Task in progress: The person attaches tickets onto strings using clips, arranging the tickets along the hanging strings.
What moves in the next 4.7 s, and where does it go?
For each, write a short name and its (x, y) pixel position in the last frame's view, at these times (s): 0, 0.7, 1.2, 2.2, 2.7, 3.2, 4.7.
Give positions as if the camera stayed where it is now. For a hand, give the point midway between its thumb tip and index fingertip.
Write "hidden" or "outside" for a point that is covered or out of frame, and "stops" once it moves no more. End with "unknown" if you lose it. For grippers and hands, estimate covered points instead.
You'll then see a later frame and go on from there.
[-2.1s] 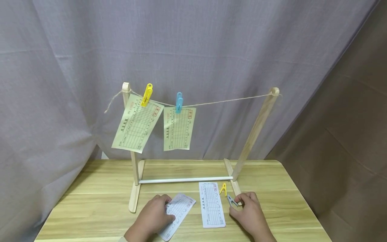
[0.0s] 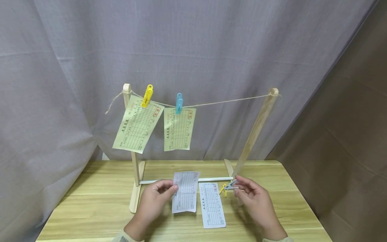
white paper ticket: (186, 192) (189, 174) (197, 165) (208, 145) (213, 136) (214, 134) (212, 132)
gray plastic clip: (232, 186) (239, 161) (238, 143) (235, 114) (230, 99) (222, 98) (215, 99)
left hand: (184, 185) (186, 168) (193, 159) (204, 139) (208, 131) (210, 129) (208, 127)
right hand: (241, 183) (248, 161) (250, 142) (247, 112) (243, 95) (233, 92) (224, 93)

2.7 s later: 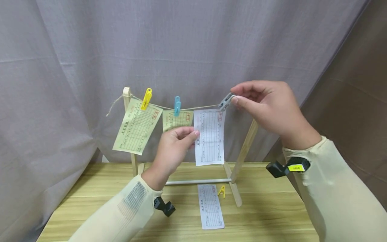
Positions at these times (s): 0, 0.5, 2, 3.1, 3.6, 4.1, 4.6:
gray plastic clip: (226, 101) (218, 100) (212, 101) (209, 104) (207, 108) stops
left hand: (205, 132) (207, 130) (206, 129) (205, 132) (204, 139) (201, 151) (204, 164)
right hand: (238, 98) (229, 95) (221, 96) (216, 101) (220, 103) (232, 122) (231, 147)

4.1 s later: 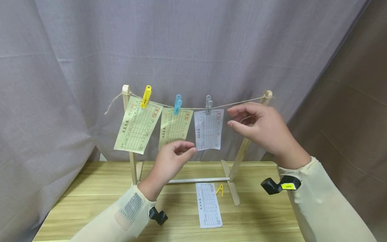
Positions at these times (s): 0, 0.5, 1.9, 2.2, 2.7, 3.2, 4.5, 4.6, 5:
white paper ticket: (209, 205) (209, 205) (210, 204) (209, 204) (199, 203) (197, 200) (200, 199) (202, 199) (207, 190)
yellow plastic clip: (220, 190) (220, 190) (220, 190) (223, 185) (223, 185) (222, 188) (221, 186) (221, 185) (221, 179)
left hand: (202, 148) (206, 161) (205, 194) (207, 198) (199, 201) (197, 192) (201, 194) (202, 193) (204, 187)
right hand: (234, 119) (233, 144) (227, 187) (226, 190) (226, 191) (227, 196) (229, 188) (228, 186) (223, 180)

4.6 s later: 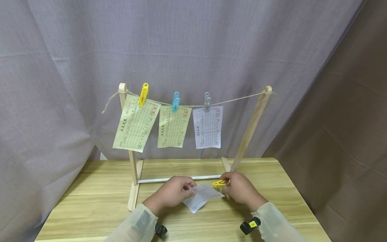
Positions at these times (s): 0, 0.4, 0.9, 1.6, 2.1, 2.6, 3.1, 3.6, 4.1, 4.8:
white paper ticket: (202, 197) (207, 188) (206, 175) (207, 159) (215, 145) (226, 136) (236, 131) (238, 128) (237, 127) (235, 131)
yellow plastic clip: (220, 184) (220, 178) (223, 170) (239, 145) (246, 122) (249, 106) (253, 95) (250, 90) (248, 92) (243, 103)
left hand: (202, 191) (205, 185) (205, 171) (204, 157) (210, 145) (221, 134) (231, 130) (234, 127) (233, 127) (231, 130)
right hand: (229, 184) (223, 177) (231, 169) (247, 142) (255, 119) (260, 101) (265, 90) (262, 84) (260, 85) (252, 97)

